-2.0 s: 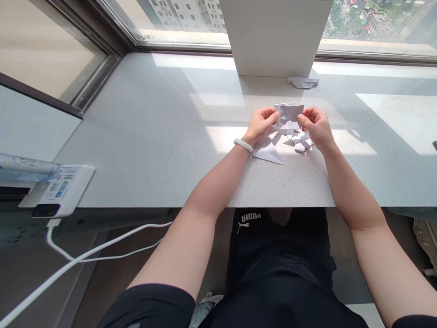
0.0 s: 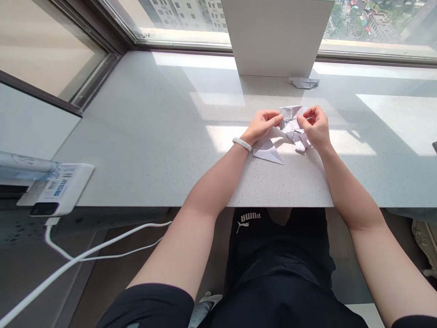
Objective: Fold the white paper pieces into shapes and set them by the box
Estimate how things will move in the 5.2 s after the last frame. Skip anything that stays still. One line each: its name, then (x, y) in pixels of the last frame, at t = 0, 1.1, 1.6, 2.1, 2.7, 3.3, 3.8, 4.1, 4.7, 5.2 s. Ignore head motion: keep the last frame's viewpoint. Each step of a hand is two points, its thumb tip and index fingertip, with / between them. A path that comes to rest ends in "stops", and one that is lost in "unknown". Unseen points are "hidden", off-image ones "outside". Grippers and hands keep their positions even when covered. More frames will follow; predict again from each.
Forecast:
rectangular folded paper stack: (291, 115) (291, 115) (289, 116) (288, 114) (337, 87) (334, 86) stops
triangular folded paper: hidden hidden hidden hidden (311, 113) (311, 113) (311, 113) (309, 113) (307, 110) (307, 102)
left hand: (292, 115)/(278, 124) (291, 112)/(279, 120) (289, 110)/(278, 118) (288, 106)/(277, 117) (288, 111)/(283, 122) (288, 110)/(283, 123) (288, 110)/(282, 120) (286, 107)/(280, 117) (288, 111)/(279, 119) (292, 119)/(286, 121)

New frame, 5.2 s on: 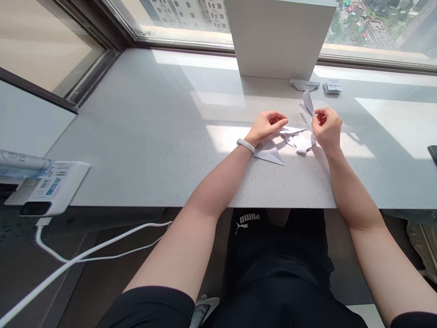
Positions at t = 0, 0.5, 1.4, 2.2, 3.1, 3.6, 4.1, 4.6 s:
triangular folded paper: (308, 104) (276, 99) (274, 97) (282, 100) (286, 102) (284, 101) (279, 97) (280, 95)
triangular folded paper: (292, 130) (281, 131) (292, 126) (302, 108) (292, 103) (284, 103) (280, 99) (280, 97)
triangular folded paper: (270, 153) (270, 153) (270, 153) (270, 153) (270, 153) (270, 153) (267, 152) (290, 112)
left hand: (293, 120)/(286, 123) (287, 106)/(281, 119) (280, 107)/(277, 106) (290, 114)/(283, 116) (293, 117)/(288, 120) (291, 113)/(286, 117) (287, 110)/(281, 113) (291, 111)/(285, 115)
right hand: (310, 118)/(308, 113) (279, 128)/(275, 125) (297, 131)/(301, 132) (289, 118)/(293, 122) (282, 116)/(288, 110) (282, 118)/(290, 115) (275, 159)/(282, 155) (284, 120)/(289, 123)

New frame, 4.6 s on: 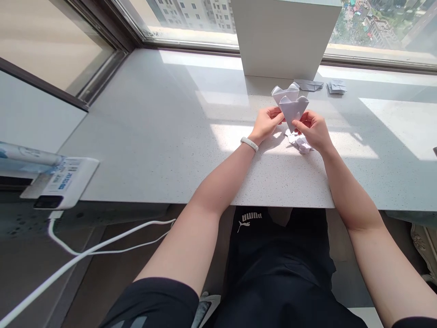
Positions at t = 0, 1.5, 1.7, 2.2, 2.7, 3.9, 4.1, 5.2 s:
triangular folded paper: (284, 94) (294, 105) (294, 105) (293, 105) (296, 106) (310, 100) stops
triangular folded paper: (285, 96) (294, 105) (294, 106) (293, 106) (296, 107) (310, 100) stops
triangular folded paper: (294, 111) (294, 108) (294, 108) (293, 108) (296, 108) (311, 100) stops
left hand: (295, 110)/(289, 114) (296, 117)/(290, 124) (297, 118)/(289, 125) (296, 117)/(286, 125) unknown
right hand: (287, 119)/(292, 122) (288, 118)/(295, 117) (286, 118)/(296, 115) (290, 107)/(294, 115) (296, 107)/(301, 114) (315, 104)/(318, 102) (315, 105)/(322, 104) (309, 135)/(306, 135)

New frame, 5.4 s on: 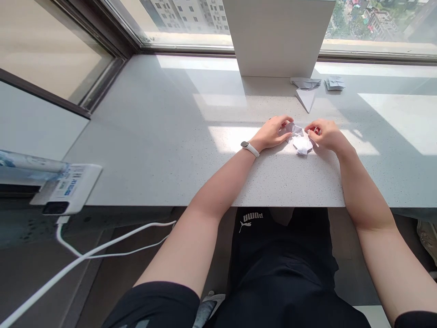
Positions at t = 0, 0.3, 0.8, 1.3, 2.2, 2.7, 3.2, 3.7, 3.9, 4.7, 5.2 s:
small winged origami piece: (296, 130) (289, 116) (284, 117) (284, 117) (286, 118) (285, 118) (287, 121) (289, 125) stops
small winged origami piece: (303, 142) (298, 149) (298, 149) (287, 158) (294, 129) (297, 120) (299, 124) (293, 125) stops
left hand: (288, 134)/(292, 125) (290, 118)/(285, 115) (286, 108)/(285, 113) (285, 107)/(284, 111) (288, 111)/(284, 116) (288, 110)/(285, 115) (292, 113)/(285, 117) (298, 118)/(289, 122) (297, 118)/(289, 125) (297, 122)/(290, 126) (295, 118)/(288, 123)
right hand: (307, 134)/(304, 134) (305, 139)/(301, 137) (291, 155)/(291, 149) (286, 158)/(290, 157) (293, 116)/(295, 127) (295, 121)/(296, 122) (295, 113)/(299, 127) (293, 118)/(296, 124) (292, 118)/(296, 124) (291, 119)/(295, 125) (290, 124)/(298, 122)

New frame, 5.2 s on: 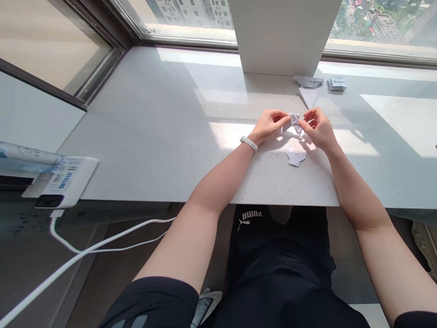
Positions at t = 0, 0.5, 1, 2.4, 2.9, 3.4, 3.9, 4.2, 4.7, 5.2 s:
small winged origami piece: (296, 159) (295, 158) (295, 134) (295, 123) stops
left hand: (297, 117)/(289, 122) (293, 109)/(285, 115) (294, 109)/(286, 115) (298, 115)/(290, 122) stops
right hand: (292, 122)/(300, 121) (301, 165)/(299, 157) (294, 134)/(298, 140) (293, 117)/(303, 124) (292, 117)/(303, 124) (292, 118)/(303, 123) (291, 116)/(301, 122) stops

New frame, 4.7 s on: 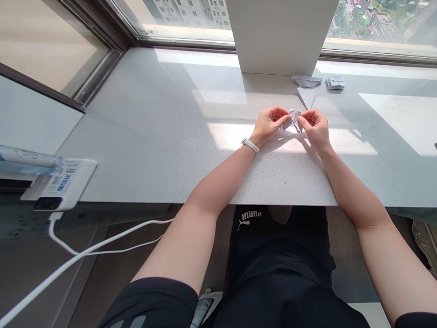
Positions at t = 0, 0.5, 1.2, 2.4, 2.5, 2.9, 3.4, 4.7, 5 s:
small winged origami piece: (294, 120) (294, 120) (293, 117) (296, 116) (296, 117) (329, 98) hidden (338, 99) (338, 99)
small winged origami piece: (294, 120) (294, 120) (293, 117) (296, 116) (296, 117) (329, 98) hidden (338, 99) (338, 99)
small winged origami piece: (294, 121) (294, 121) (293, 118) (296, 116) (296, 117) (329, 98) hidden (338, 99) (338, 99)
left hand: (299, 115)/(288, 118) (299, 115)/(288, 118) (294, 111)/(288, 114) (294, 113)/(292, 114) (294, 114)/(292, 115) (295, 108)/(289, 115) (293, 108)/(289, 116) (293, 107)/(289, 118) (291, 105)/(287, 115)
right hand: (292, 115)/(300, 119) (293, 115)/(300, 118) (293, 115)/(299, 117) (296, 116)/(303, 119) (296, 117)/(303, 119) (325, 98)/(338, 102) unknown

